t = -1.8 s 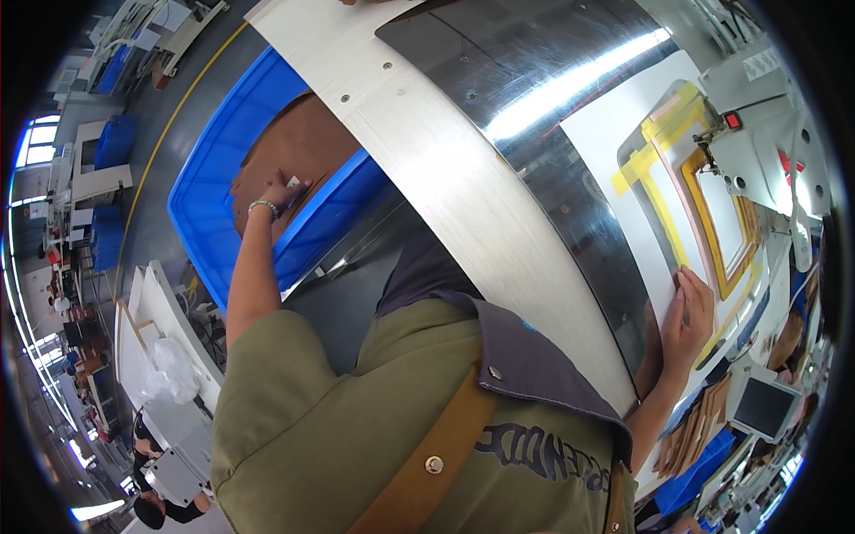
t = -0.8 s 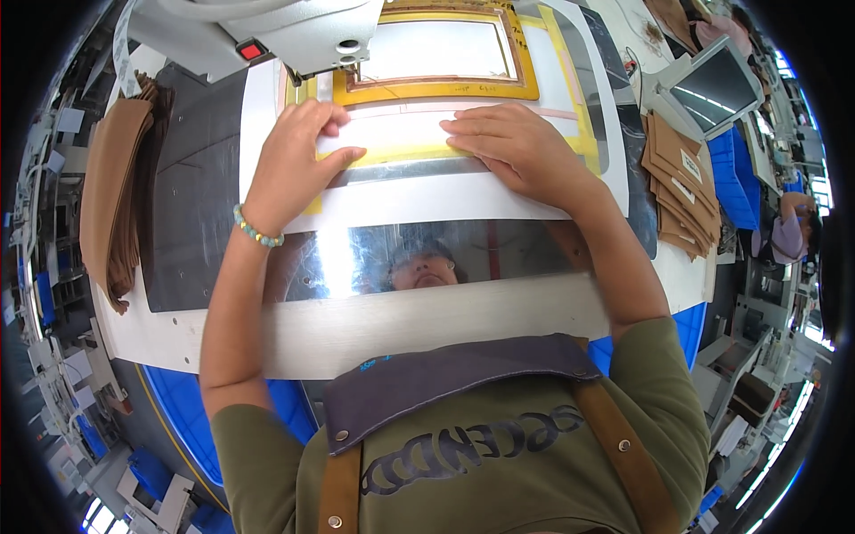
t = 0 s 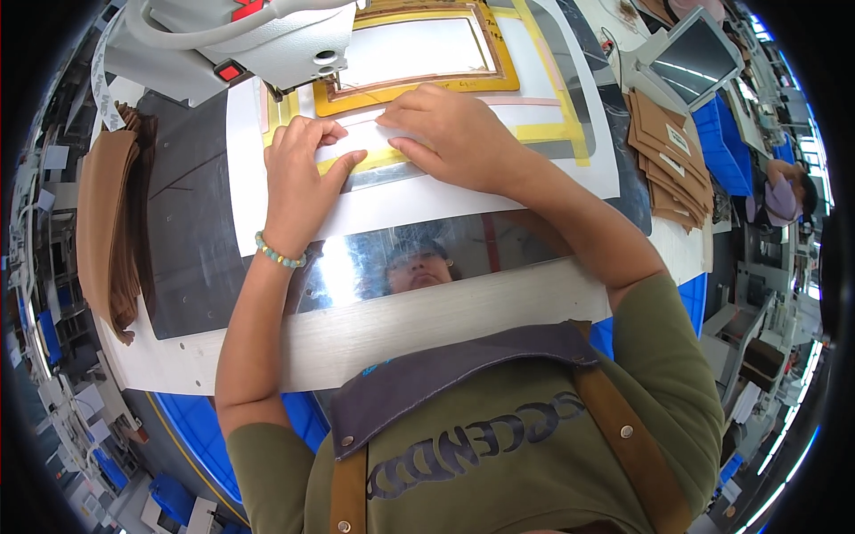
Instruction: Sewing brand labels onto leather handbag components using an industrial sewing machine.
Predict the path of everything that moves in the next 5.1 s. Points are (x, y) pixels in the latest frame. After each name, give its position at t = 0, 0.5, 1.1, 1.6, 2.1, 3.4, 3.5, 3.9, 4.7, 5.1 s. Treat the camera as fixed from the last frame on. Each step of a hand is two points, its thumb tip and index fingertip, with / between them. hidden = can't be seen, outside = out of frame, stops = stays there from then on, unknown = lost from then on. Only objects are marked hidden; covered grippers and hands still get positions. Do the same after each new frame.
small white tape strip: (361, 121) (368, 142) (403, 62) (375, 66) (365, 78) (474, 70) (474, 69) (464, 43) hidden hidden
left hand: (355, 149)/(338, 141) (359, 154)/(342, 152) (338, 164)/(320, 116) (345, 163)/(319, 112) (343, 163)/(320, 111) (344, 153)/(316, 107) (342, 153)/(317, 107) (343, 154)/(318, 108) (357, 148)/(328, 110) (151, 164)/(138, 151)
right hand: (398, 143)/(388, 124) (394, 145)/(389, 132) (404, 71)/(400, 64) (381, 77)/(377, 67) (369, 93)/(367, 81) (483, 71)/(480, 74) (483, 70)/(480, 72) (477, 46)/(470, 53) (358, 68)/(345, 77) (479, 53)/(459, 50)

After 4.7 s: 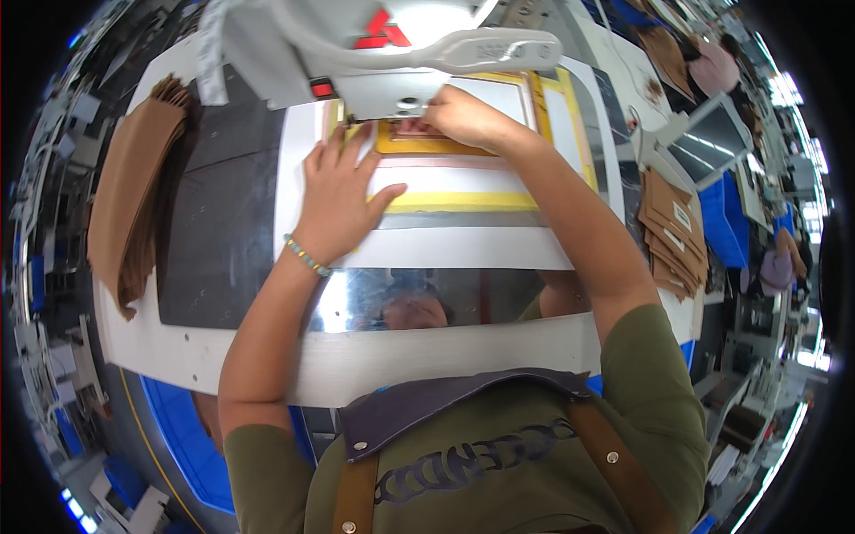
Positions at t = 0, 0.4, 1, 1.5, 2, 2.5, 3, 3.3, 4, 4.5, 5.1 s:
plain brown leather panel: (128, 187) (128, 187) (123, 191) (115, 191) (182, 176) (257, 173) (333, 145) (459, 112) (480, 117) (466, 112) (456, 109)
left hand: (399, 187)/(378, 144) (193, 149)/(183, 131) (164, 162)/(158, 159) (128, 137)/(128, 138) (267, 178)/(267, 168) (238, 240)/(237, 224) (216, 220)/(224, 196) (318, 173)/(341, 147) (332, 186)/(342, 147) (331, 184)/(334, 135) (342, 196)/(342, 152)
right hand: (415, 112)/(399, 117) (524, 121)/(507, 115) (526, 128)/(508, 128) (521, 134)/(505, 135) (491, 165)/(474, 165) (357, 212)/(348, 205) (446, 184)/(453, 187) (561, 178)/(562, 178) (557, 195)/(567, 164) (565, 197)/(567, 164) (568, 197)/(567, 165)

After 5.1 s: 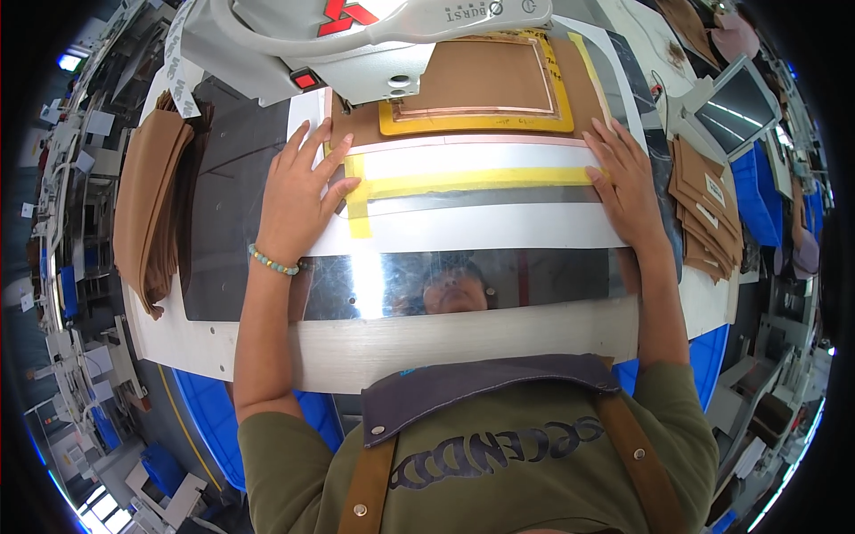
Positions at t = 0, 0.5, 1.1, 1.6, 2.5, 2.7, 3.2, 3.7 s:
plain brown leather panel: (465, 83) (477, 90) (488, 89) (476, 160) stops
brown leather pocket piece with white brand label: (705, 184) (705, 184) (693, 176) (654, 107) (456, 90) stops
left hand: (354, 181)/(350, 138) (333, 177)/(339, 136) (323, 171)/(332, 132) (313, 172)/(318, 132) (379, 111)/(397, 92) (350, 102)/(362, 85) (357, 86)/(367, 67) (377, 81)/(388, 61)
right hand: (592, 169)/(590, 135) (579, 169)/(583, 136) (710, 178)/(710, 172) (663, 113)/(652, 104) (446, 88)/(430, 81) (431, 109)/(406, 110) (423, 113)/(395, 113) (424, 114)/(395, 117)

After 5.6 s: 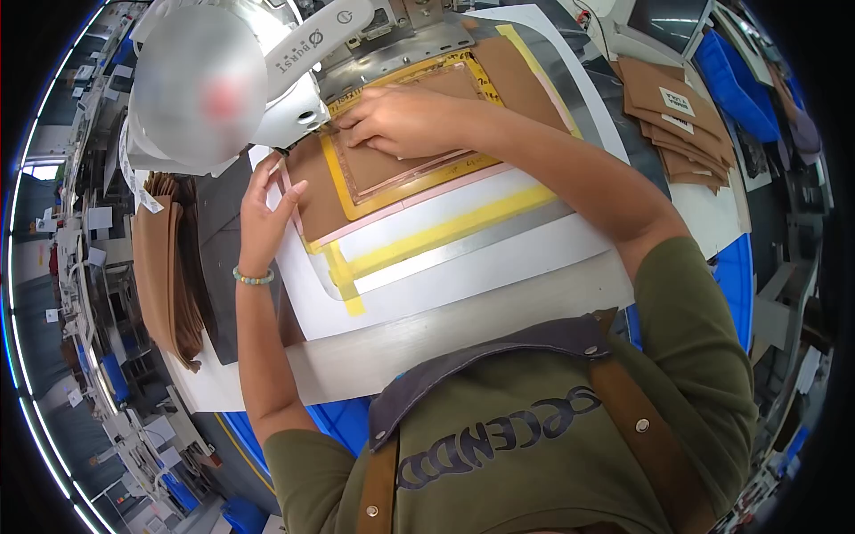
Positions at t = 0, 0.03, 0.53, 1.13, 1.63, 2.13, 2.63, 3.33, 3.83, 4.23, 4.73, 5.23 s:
left hand: (296, 180)/(280, 152) (296, 183)/(280, 152) (309, 190)/(304, 166) (339, 152)/(358, 134) (331, 155)/(350, 142) (343, 176)/(349, 194) (280, 219)/(287, 232) (291, 238)/(298, 253) (272, 230)/(287, 230) (265, 232)/(281, 228) (266, 233)/(282, 228) (308, 201)/(313, 188)
right hand: (372, 140)/(354, 142) (373, 142)/(355, 144) (416, 124)/(400, 120) (412, 146)/(386, 140) (409, 150)/(378, 137) (415, 168)/(380, 182) (415, 171)/(382, 175) (653, 36)/(659, 36) (637, 55)/(651, 62) (621, 51)/(638, 52) (645, 27)/(659, 32) (656, 15)/(659, 14)

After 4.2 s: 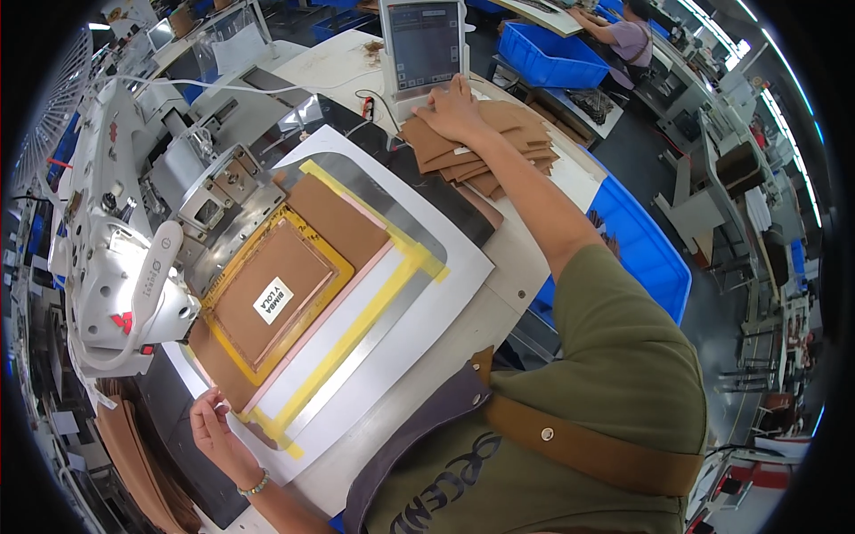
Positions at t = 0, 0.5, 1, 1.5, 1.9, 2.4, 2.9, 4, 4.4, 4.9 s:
left hand: (201, 406)/(212, 400) (203, 407)/(213, 400) (219, 372)/(219, 361) (249, 335)/(251, 332) (250, 329)/(251, 323) (249, 325)/(246, 319) (246, 329)/(245, 321) outside outside outside
right hand: (414, 112)/(431, 101) (422, 76)/(437, 70) (435, 54)/(438, 50) (424, 28)/(447, 21) (414, 19)/(437, 13) (409, 13)/(430, 7) unknown

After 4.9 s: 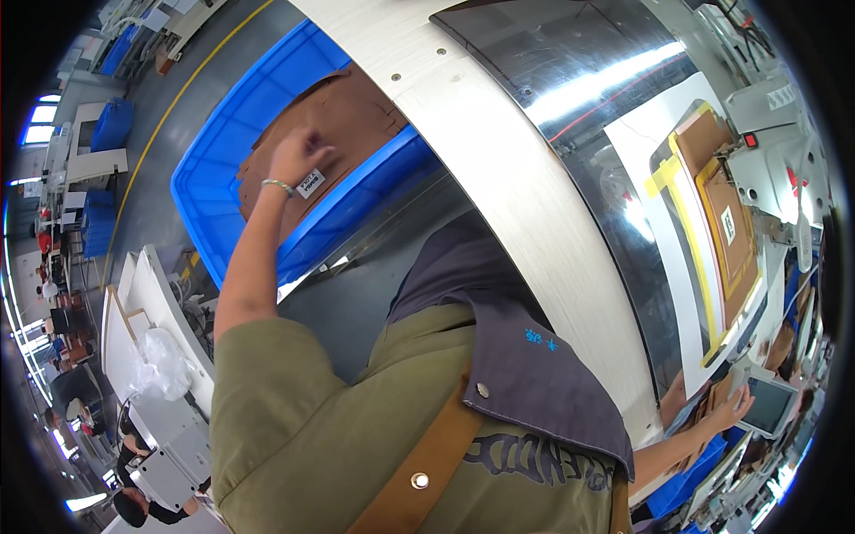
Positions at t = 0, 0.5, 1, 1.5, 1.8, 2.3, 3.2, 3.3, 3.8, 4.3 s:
brown leather panel with sewn labelled pocket: (321, 140) (310, 153) (276, 156) (294, 160) (293, 161) (294, 159) (691, 315) (685, 345) (676, 322) (678, 297)
left hand: (321, 149)/(316, 140) (333, 159)/(333, 157) (263, 144)/(272, 146) (294, 143)/(295, 139) (291, 149)/(294, 145) (309, 146)/(309, 146) (602, 311)/(611, 308) (603, 311)/(617, 313) (633, 252)/(671, 240) (663, 226)/(664, 216)
right hand: (743, 390)/(746, 385) (742, 399)/(743, 393) (741, 382)/(744, 376) (736, 385)/(738, 382) (735, 384)/(735, 379) (732, 386)/(733, 379) (710, 439)/(714, 433) (682, 485)/(686, 481) (708, 447)/(711, 442) (738, 341)/(737, 339)

